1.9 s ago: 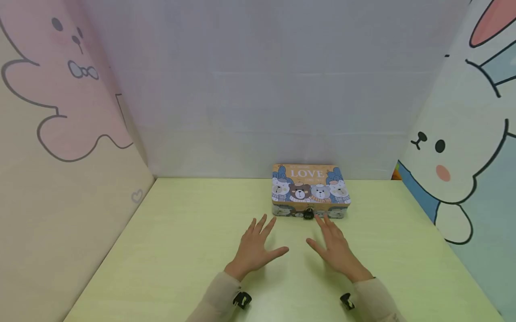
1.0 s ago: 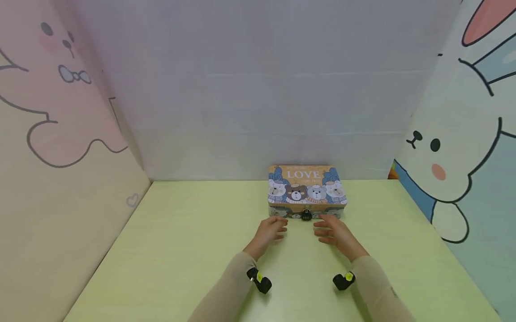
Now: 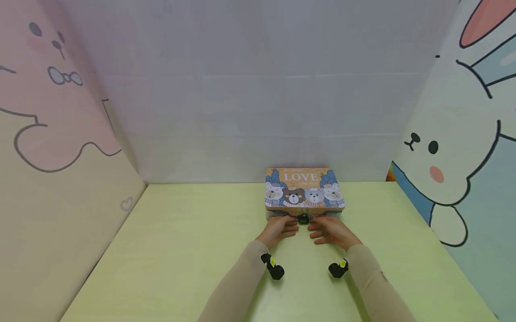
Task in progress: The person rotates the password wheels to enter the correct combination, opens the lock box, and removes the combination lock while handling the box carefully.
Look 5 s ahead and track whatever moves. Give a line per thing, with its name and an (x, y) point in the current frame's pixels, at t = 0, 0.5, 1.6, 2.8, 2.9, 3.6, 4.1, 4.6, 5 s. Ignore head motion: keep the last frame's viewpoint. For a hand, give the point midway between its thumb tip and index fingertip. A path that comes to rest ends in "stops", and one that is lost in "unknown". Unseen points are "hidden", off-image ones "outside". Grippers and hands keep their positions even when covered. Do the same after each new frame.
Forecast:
right hand: (311, 220) (310, 221) (306, 223) (304, 226) stops

